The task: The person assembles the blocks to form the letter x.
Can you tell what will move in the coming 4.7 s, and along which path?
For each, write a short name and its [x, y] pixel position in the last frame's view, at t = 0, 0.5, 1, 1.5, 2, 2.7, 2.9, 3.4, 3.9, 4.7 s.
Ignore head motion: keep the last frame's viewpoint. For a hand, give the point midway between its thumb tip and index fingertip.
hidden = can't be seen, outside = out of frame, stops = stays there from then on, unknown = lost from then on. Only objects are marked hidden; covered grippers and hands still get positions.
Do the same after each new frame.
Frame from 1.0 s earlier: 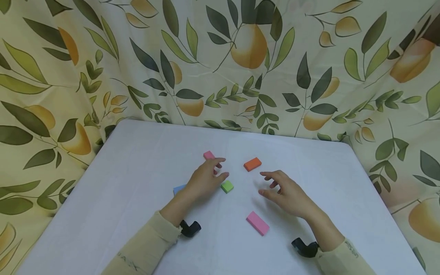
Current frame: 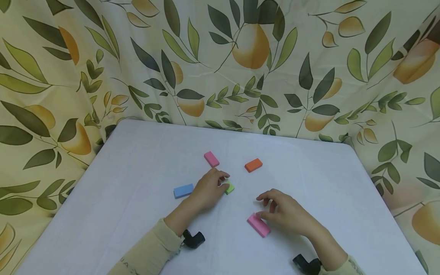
right hand: [265, 208] [265, 216] [265, 220] [265, 221] [264, 220] [264, 219] [264, 219] [263, 218] [261, 216] [260, 215]

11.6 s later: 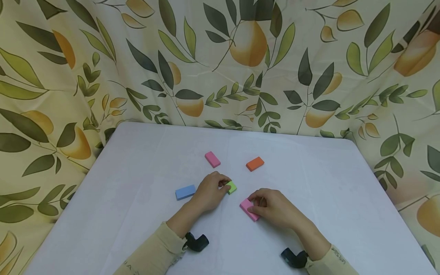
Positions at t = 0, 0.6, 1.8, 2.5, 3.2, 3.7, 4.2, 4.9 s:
pink rectangular block: [250, 210] [249, 209] [247, 207] [246, 206] [245, 204] [243, 203] stops
right hand: [256, 205] [255, 205] [254, 203] [252, 202] [251, 200] [249, 199] stops

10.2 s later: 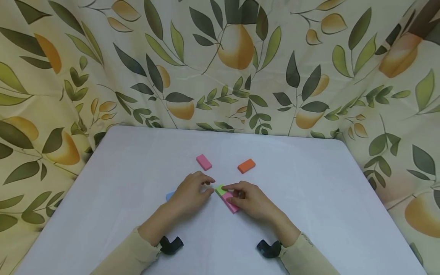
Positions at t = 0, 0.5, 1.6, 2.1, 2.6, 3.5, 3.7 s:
left hand: [222, 186] [215, 187] [200, 191] [194, 194] [188, 194] stops

